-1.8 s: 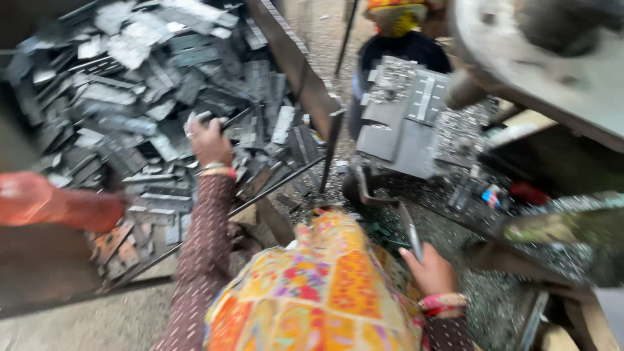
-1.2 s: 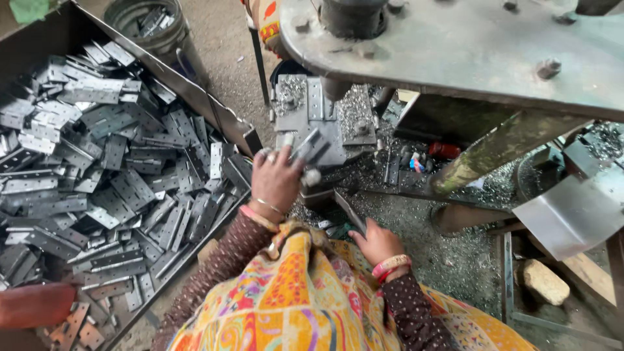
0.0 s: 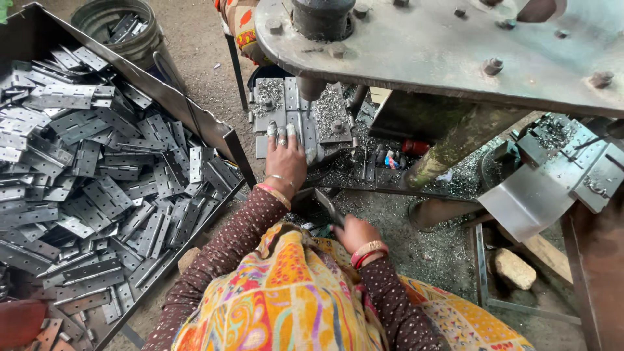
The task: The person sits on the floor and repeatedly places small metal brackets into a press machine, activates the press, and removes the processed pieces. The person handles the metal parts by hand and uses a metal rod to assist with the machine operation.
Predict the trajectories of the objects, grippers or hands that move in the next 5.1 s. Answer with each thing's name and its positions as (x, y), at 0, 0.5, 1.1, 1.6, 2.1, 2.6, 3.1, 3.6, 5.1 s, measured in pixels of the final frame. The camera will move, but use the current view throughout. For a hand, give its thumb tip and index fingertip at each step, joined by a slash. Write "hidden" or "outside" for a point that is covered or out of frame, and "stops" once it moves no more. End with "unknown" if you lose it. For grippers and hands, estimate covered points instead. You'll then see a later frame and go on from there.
steel hinge with holes: (300, 132) (301, 128) (300, 122) (298, 107) (296, 94) (316, 162) (291, 130) (302, 134) (300, 107)
left hand: (304, 153)/(297, 138) (298, 154)/(295, 137) (301, 148)/(297, 139) (297, 145)/(294, 138) (299, 134)/(296, 131) (310, 184)/(312, 173) (287, 152)/(287, 131) (304, 159)/(300, 139) (300, 131)/(297, 126)
right hand: (332, 226)/(348, 226) (331, 233)/(344, 233) (331, 234)/(345, 234) (329, 233)/(343, 229) (331, 235)/(343, 233) (342, 204)/(359, 191) (342, 208)/(357, 196) (334, 213)/(351, 200) (336, 227)/(351, 227)

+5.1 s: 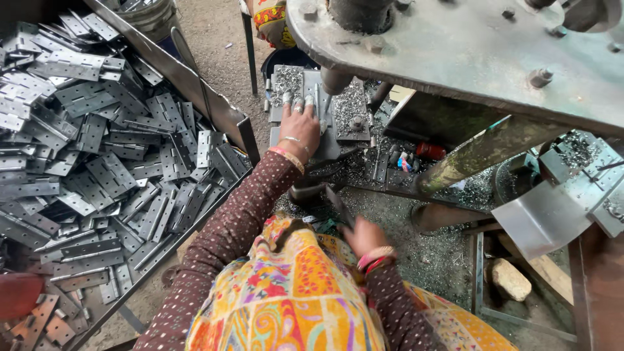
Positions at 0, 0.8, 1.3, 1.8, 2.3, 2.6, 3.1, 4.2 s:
steel hinge with holes: (317, 102) (316, 87) (314, 91) (314, 91) (314, 91) (314, 91) (314, 81) hidden
steel hinge with holes: hidden hidden hidden (121, 171) (298, 134) (317, 142) (316, 120) (317, 102)
left hand: (314, 128)/(311, 122) (318, 128)/(314, 122) (145, 161)/(106, 158) (125, 176)/(110, 165) (301, 144)/(286, 121) (320, 177)/(313, 160) (313, 153)/(308, 134) (312, 138)/(309, 132)

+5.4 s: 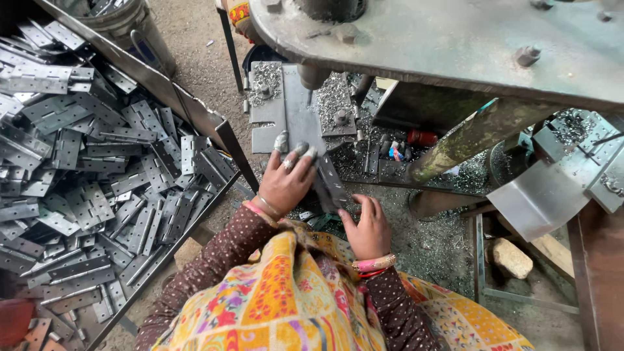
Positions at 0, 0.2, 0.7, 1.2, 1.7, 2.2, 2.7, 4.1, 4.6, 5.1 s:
steel hinge with holes: (329, 181) (330, 159) (285, 122) (303, 121) (302, 117) (301, 121) (303, 109) (300, 82) stops
left hand: (311, 169)/(315, 157) (306, 164)/(303, 161) (278, 147)/(273, 126) (303, 147)/(298, 129) (303, 147)/(297, 134) (301, 148)/(296, 134) (303, 137)/(298, 126) (301, 122)/(299, 112) (302, 120)/(298, 117) (244, 146)/(232, 135)
right hand: (342, 208)/(358, 195) (342, 208)/(358, 195) (343, 211)/(355, 196) (335, 217)/(353, 205) (334, 223)/(349, 219) (331, 227)/(345, 222) (332, 226)/(347, 224) (336, 219)/(352, 218) stops

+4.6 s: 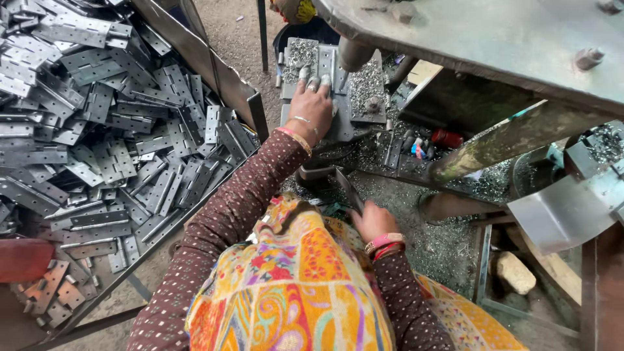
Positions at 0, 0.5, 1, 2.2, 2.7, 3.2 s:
steel hinge with holes: hidden hidden hidden (108, 147) (285, 115) (312, 120)
left hand: (330, 110)/(326, 106) (269, 128)/(258, 116) (137, 159)/(114, 149) (118, 165)/(108, 159) (260, 117)/(261, 109) (310, 149)/(307, 113)

